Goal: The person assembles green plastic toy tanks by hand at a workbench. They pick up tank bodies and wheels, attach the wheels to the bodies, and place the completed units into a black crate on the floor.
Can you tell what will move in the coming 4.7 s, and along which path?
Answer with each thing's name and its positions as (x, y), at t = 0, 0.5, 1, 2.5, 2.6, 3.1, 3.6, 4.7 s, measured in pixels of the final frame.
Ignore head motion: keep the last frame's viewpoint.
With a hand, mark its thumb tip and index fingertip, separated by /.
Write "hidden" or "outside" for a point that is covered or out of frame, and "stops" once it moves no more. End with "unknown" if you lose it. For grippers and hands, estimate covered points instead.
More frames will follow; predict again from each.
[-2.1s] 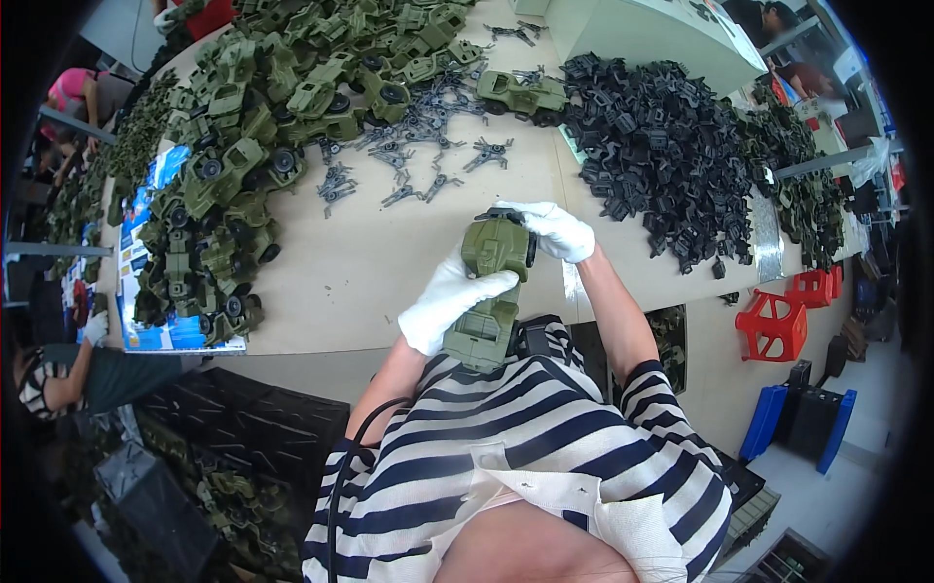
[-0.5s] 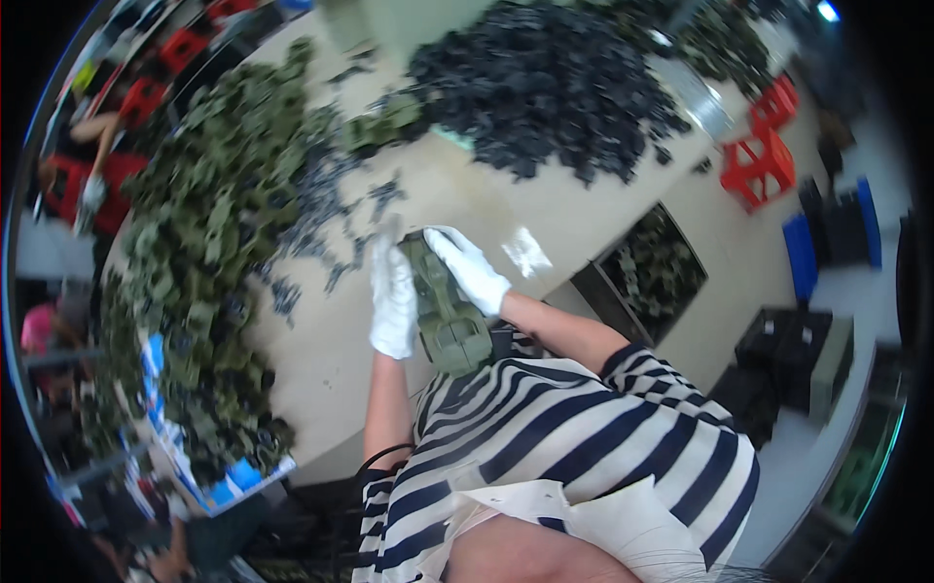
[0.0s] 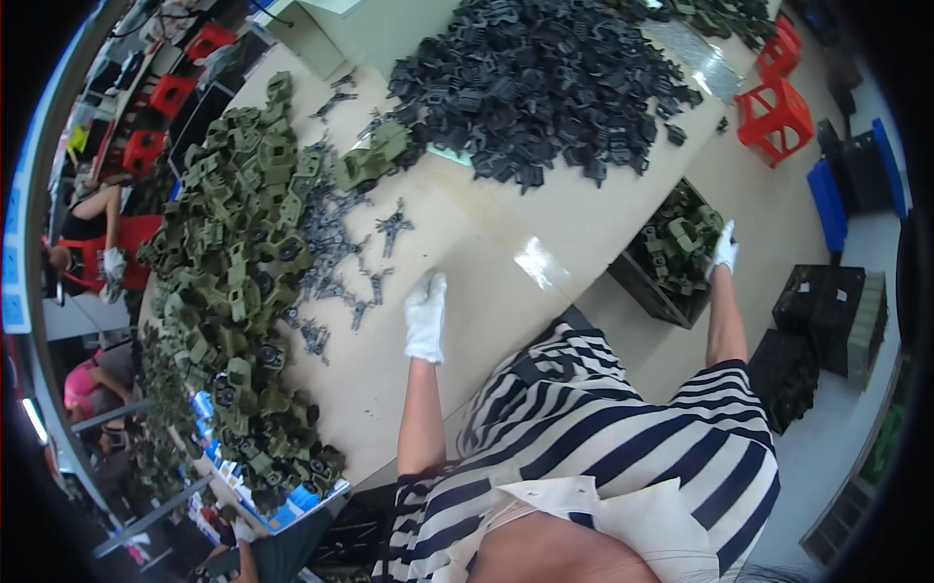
green toy vehicle: (374, 156) (387, 153) (474, 274) (514, 311) (513, 309) (507, 313) (509, 330) hidden
black plastic grille part: hidden hidden (528, 202) (485, 236) (486, 234) (476, 244) (471, 263) hidden
left hand: (437, 276)/(432, 269) (384, 176)/(364, 152) (488, 295)/(451, 289) (520, 290)/(487, 254) (519, 287)/(485, 252) (509, 291)/(450, 262) (486, 290)/(460, 263) (450, 292)/(449, 291)
right hand: (726, 220)/(728, 239) (567, 203)/(567, 196) (532, 216)/(534, 208) (505, 224)/(476, 233) (506, 223)/(476, 231) (480, 225)/(466, 243) (487, 291)/(473, 256) (667, 183)/(673, 173)

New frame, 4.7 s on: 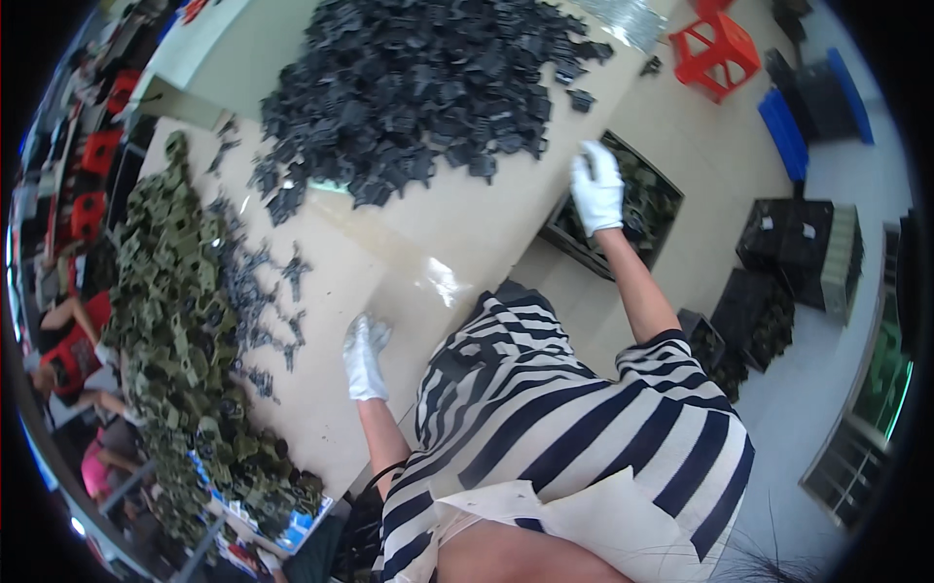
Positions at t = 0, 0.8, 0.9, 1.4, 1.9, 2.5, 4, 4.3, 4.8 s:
green toy vehicle: hidden (198, 330) (198, 330) (200, 347) (374, 354) (368, 329) (378, 380) (376, 351) (378, 378)
black plastic grille part: hidden (393, 241) (398, 241) (412, 247) (423, 243) (417, 246) (371, 281) (349, 274) (349, 308)
left hand: (361, 320)/(364, 315) (251, 310)/(219, 325) (238, 297)/(206, 325) (219, 341)/(211, 349) (345, 311)/(350, 301) (378, 305)/(332, 319) (393, 353)/(361, 311) (398, 315)/(332, 307) (333, 336)/(338, 310)
right hand: (576, 164)/(583, 151) (392, 253)/(389, 231) (397, 255)/(397, 235) (406, 253)/(411, 240) (416, 243)/(416, 225) (427, 260)/(401, 246) (376, 283)/(360, 283) (344, 265)/(339, 283) (358, 331)/(338, 312)

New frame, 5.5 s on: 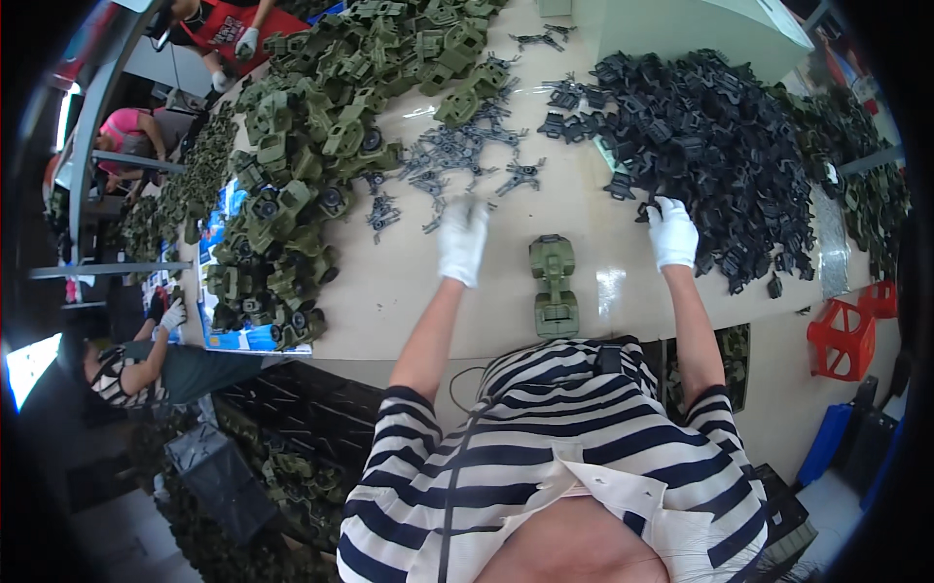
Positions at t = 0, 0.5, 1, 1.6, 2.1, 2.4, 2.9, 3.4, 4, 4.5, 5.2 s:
green toy vehicle: (368, 160) (367, 150) (422, 225) (463, 280) (477, 303) (521, 310) (563, 317) (569, 319) (579, 312) (579, 308) (609, 325)
black plastic grille part: (649, 211) (618, 273) (617, 262) (613, 254) (610, 274) (612, 257) (593, 236) (601, 241) (576, 239) hidden hidden
left hand: (475, 205)/(471, 200) (388, 159)/(355, 160) (443, 278)/(448, 266) (477, 278)/(466, 262) (487, 300)/(486, 277) (532, 312)/(529, 271) (584, 316)/(581, 265) (589, 313)/(585, 269) (581, 293)/(553, 222) (565, 247)/(560, 227) (565, 293)/(555, 259)
right hand: (650, 211)/(659, 202) (628, 267)/(627, 258) (628, 257)/(623, 250) (611, 264)/(620, 236) (620, 293)/(618, 271) (607, 263)/(617, 243) (613, 244)/(582, 224) (619, 250)/(586, 231) (597, 236)/(575, 229) (600, 238)/(594, 228) (609, 302)/(611, 299)

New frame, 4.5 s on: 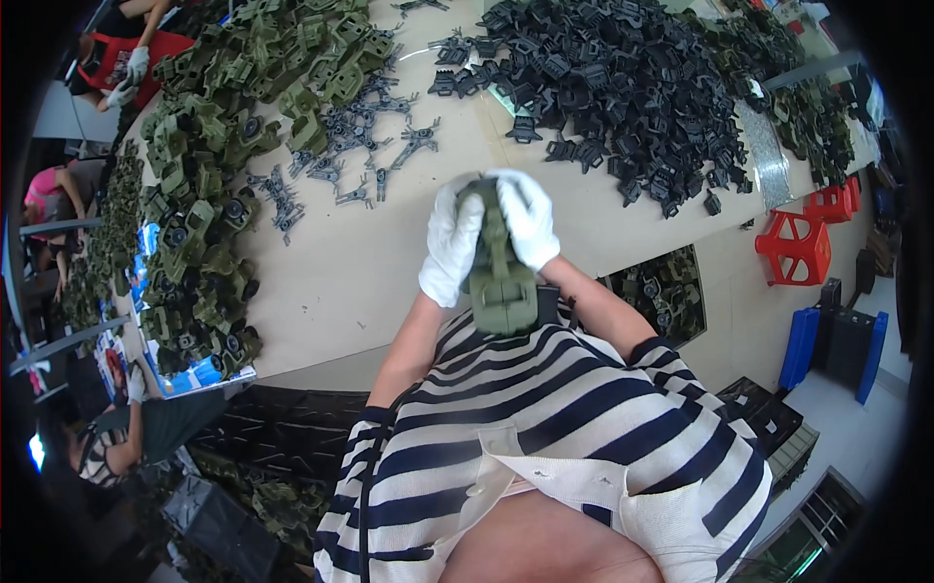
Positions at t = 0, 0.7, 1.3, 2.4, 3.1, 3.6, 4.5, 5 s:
green toy vehicle: hidden (482, 242) (622, 350) (701, 321) hidden hidden hidden hidden
green toy vehicle: (496, 259) (529, 269) (617, 372) hidden hidden hidden hidden hidden
green toy vehicle: hidden hidden hidden hidden hidden (235, 354) (248, 346) (287, 335)
green toy vehicle: hidden hidden hidden hidden hidden hidden (185, 269) (273, 190)
left hand: (469, 199)/(463, 180) (487, 249)/(470, 218) (605, 354)/(608, 335) (692, 328)/(678, 306) (559, 345)/(544, 344) (311, 330)/(292, 331) (240, 335)/(250, 329) (286, 277)/(274, 268)
right hand: (507, 184)/(500, 174) (534, 250)/(539, 247) (644, 372)/(619, 363) (643, 376)/(639, 377) (655, 301)/(648, 300) (556, 257)/(552, 263) (193, 268)/(181, 258) (279, 232)/(288, 179)

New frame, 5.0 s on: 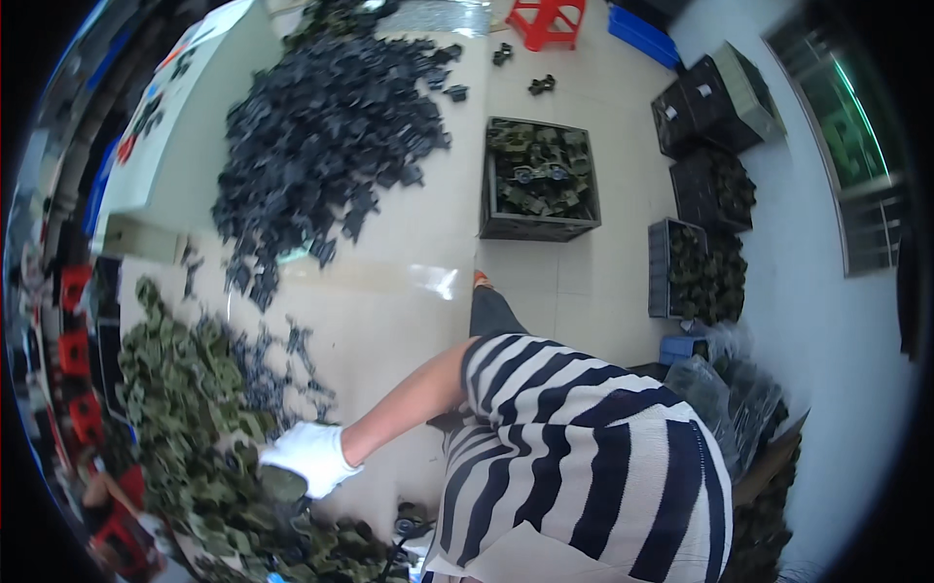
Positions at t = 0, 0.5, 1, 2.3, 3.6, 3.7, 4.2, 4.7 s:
green toy vehicle: (412, 525) (393, 417) (365, 389) stops
green toy vehicle: (283, 481) (358, 323) stops
green toy vehicle: (541, 85) (541, 85) (541, 85) (541, 85) (536, 99) (537, 95) (557, 83) (604, 101)
green toy vehicle: (502, 54) (502, 54) (502, 54) (502, 54) (499, 57) (499, 57) (535, 67) outside
left hand: (367, 502)/(357, 507) (400, 403)/(364, 426) (361, 382)/(330, 414) (684, 189)/(667, 185) (537, 95)/(535, 97) (538, 95)/(535, 96) (567, 76)/(555, 90) (611, 95)/(601, 104)
right hand: (318, 493)/(279, 466) (366, 339)/(348, 304) (539, 228)/(528, 219) (640, 166)/(633, 167) (497, 61)/(487, 58) (500, 64)/(493, 61) (535, 81)/(531, 83) outside

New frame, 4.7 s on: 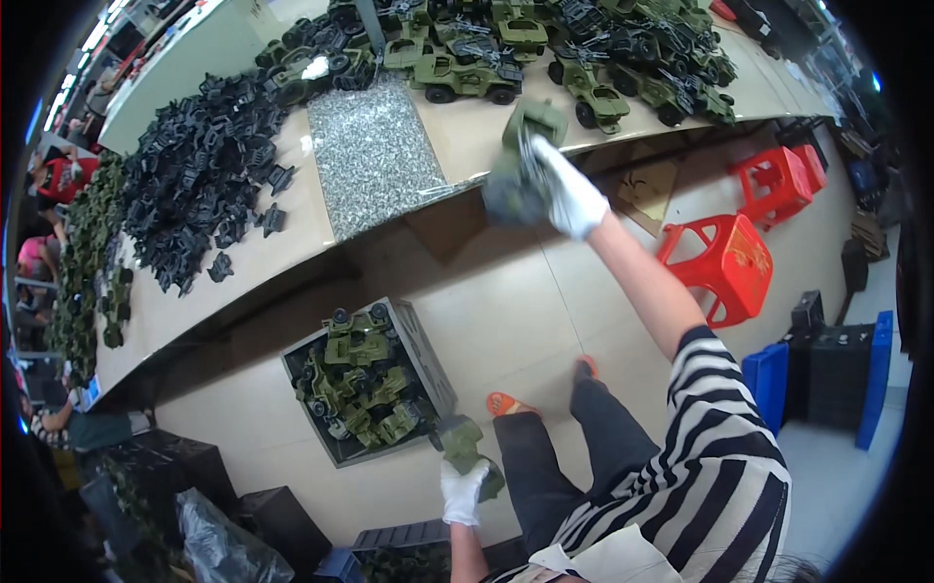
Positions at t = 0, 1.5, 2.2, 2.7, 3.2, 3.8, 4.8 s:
green toy vehicle: (467, 455) (359, 465) (366, 449) (371, 449) (297, 452) hidden hidden
left hand: (486, 464)/(464, 450) (357, 524)/(352, 518) (343, 550)/(345, 546) (318, 547)/(320, 544) (194, 458)/(192, 449) (119, 326)/(126, 322) (119, 315)/(110, 301)
right hand: (537, 156)/(523, 161) (356, 471)/(362, 446) (384, 447)/(381, 442) (376, 438)/(378, 439) (271, 434)/(280, 427) (133, 312)/(148, 298) (141, 315)/(152, 307)

